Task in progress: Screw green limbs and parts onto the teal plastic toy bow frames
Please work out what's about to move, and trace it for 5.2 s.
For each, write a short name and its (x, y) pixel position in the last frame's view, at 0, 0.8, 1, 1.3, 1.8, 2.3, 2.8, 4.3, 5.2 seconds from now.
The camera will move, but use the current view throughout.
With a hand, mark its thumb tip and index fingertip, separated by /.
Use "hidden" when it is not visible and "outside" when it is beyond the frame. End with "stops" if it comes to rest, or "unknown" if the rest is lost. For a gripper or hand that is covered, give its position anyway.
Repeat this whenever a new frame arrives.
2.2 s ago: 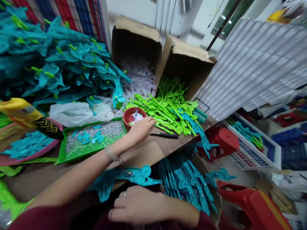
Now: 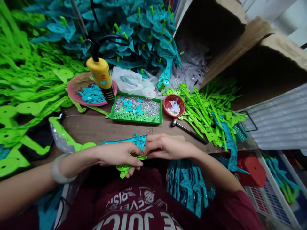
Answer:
green limb half with hollow round hub: (135, 163) (132, 164) (144, 157) (138, 161) (138, 161) (136, 162) (144, 155) (133, 127) (140, 131)
left hand: (145, 165)/(140, 167) (147, 156)/(137, 168) (147, 161)/(136, 168) (145, 169)/(144, 170) (146, 167)/(142, 170) (149, 156)/(140, 167) (153, 152)/(146, 163) (139, 123)/(143, 124) (144, 132)/(140, 145)
right hand: (147, 156)/(145, 160) (146, 154)/(145, 154) (147, 151)/(147, 153) (144, 157)/(145, 161) (142, 159)/(143, 161) (146, 152)/(144, 153) (153, 144)/(150, 137) (147, 143)/(149, 146) (153, 132)/(154, 123)

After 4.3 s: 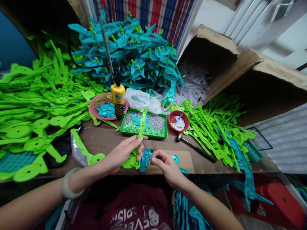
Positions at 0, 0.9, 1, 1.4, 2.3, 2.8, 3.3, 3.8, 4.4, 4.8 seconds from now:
green limb half with hollow round hub: (139, 141) (145, 145) (148, 147) (145, 151) (150, 146) (153, 146) stops
left hand: (145, 137)/(148, 139) (149, 146)/(145, 159) (149, 148)/(145, 162) (149, 151)/(146, 163) (151, 149)/(148, 158) (152, 151)/(149, 156) (151, 154)/(150, 158) (149, 154)/(149, 157) (148, 151)/(147, 154) (147, 153)/(146, 155)
right hand: (151, 158)/(153, 161) (157, 146)/(158, 138) (154, 146)/(155, 141) (157, 145)/(156, 147) (154, 143)/(153, 144) (159, 145)/(157, 144) (161, 148)/(158, 145) (161, 147)/(158, 145) (158, 146)/(156, 145) (158, 146)/(156, 144)

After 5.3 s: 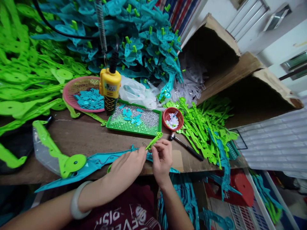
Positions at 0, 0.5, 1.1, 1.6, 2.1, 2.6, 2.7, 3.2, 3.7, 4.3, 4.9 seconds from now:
teal plastic bow frame with wires: (132, 150) (132, 150) (132, 150) (132, 150) (131, 164) (128, 163) (123, 167) (128, 167) (131, 167) stops
green limb half with hollow round hub: (147, 148) (148, 150) (152, 153) (211, 190) (172, 161) (172, 163) (167, 170) (169, 168) (178, 166) (171, 157) (171, 158)
left hand: (142, 153)/(140, 156) (137, 156)/(140, 158) (146, 158)/(143, 161) (172, 170)/(169, 149) (161, 177)/(163, 174) (156, 171)/(156, 171) (151, 176)/(153, 176) (159, 182)/(162, 181) (170, 178)/(171, 162) (172, 169)/(173, 161) (170, 171)/(170, 161)
right hand: (155, 147)/(153, 146) (154, 151)/(151, 147) (156, 152)/(156, 145) (222, 184)/(217, 176) (182, 153)/(183, 154) (181, 155)/(182, 156) (179, 157)/(179, 159) (179, 158)/(180, 159) (190, 156)/(187, 154) (174, 166)/(174, 165) (173, 168)/(173, 166)

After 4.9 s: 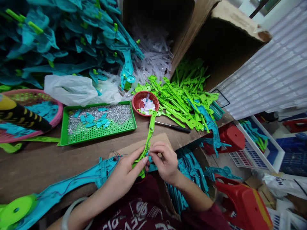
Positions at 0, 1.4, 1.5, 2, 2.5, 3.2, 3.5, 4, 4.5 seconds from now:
teal plastic bow frame with wires: (104, 171) (104, 171) (104, 171) (104, 171) (103, 175) (101, 169) (98, 174) (97, 175) (96, 176)
green limb half with hollow round hub: (147, 144) (148, 146) (149, 148) (154, 145) (157, 146) (154, 144) (154, 148) stops
left hand: (148, 158)/(151, 146) (143, 161)/(149, 152) (143, 162)/(150, 157) (146, 149)/(146, 150) (140, 172)/(142, 170) (134, 163)/(136, 162) (133, 169)/(135, 168) (133, 170)/(133, 175) (131, 167)/(133, 168)
right hand: (151, 153)/(149, 152) (146, 157)/(149, 151) (145, 159)/(147, 149) (154, 147)/(152, 144) (160, 143)/(161, 141) (155, 141)/(157, 139) (157, 146)/(160, 139) (150, 153)/(151, 154) (148, 154)/(148, 155)

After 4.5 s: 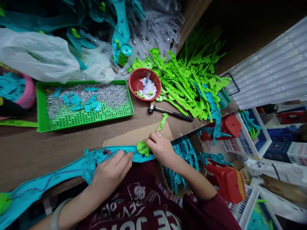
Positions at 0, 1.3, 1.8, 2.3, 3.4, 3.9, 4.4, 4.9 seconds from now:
teal plastic bow frame with wires: (90, 165) (97, 162) (89, 169) (81, 178) (78, 169) stops
green limb half with hollow round hub: (153, 135) (148, 140) stops
translucent plastic blade: hidden hidden (174, 64) (212, 146) (135, 134) (147, 133) (161, 130) (171, 115)
left hand: (129, 157)/(131, 157) (136, 161)/(141, 153) unknown
right hand: (148, 142)/(148, 144) (152, 12)/(146, 27) (157, 73)/(158, 72) (186, 135)/(175, 136) (148, 145)/(147, 140) (147, 147)/(149, 140) (153, 143)/(151, 136) (167, 124)/(166, 123)

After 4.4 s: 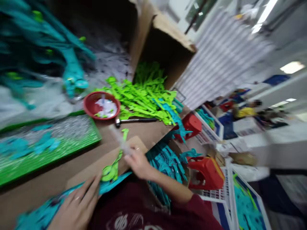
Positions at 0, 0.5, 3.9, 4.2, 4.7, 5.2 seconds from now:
translucent plastic blade: (121, 141) (138, 125) (120, 153) stops
green limb cover with round disc: hidden hidden (129, 73) (138, 139) (134, 129) (142, 128)
right hand: (124, 156)/(121, 151) (133, 135)/(133, 135) (145, 80)/(143, 86) (151, 127)/(151, 128) (122, 134)/(129, 128) (138, 140)/(137, 133)

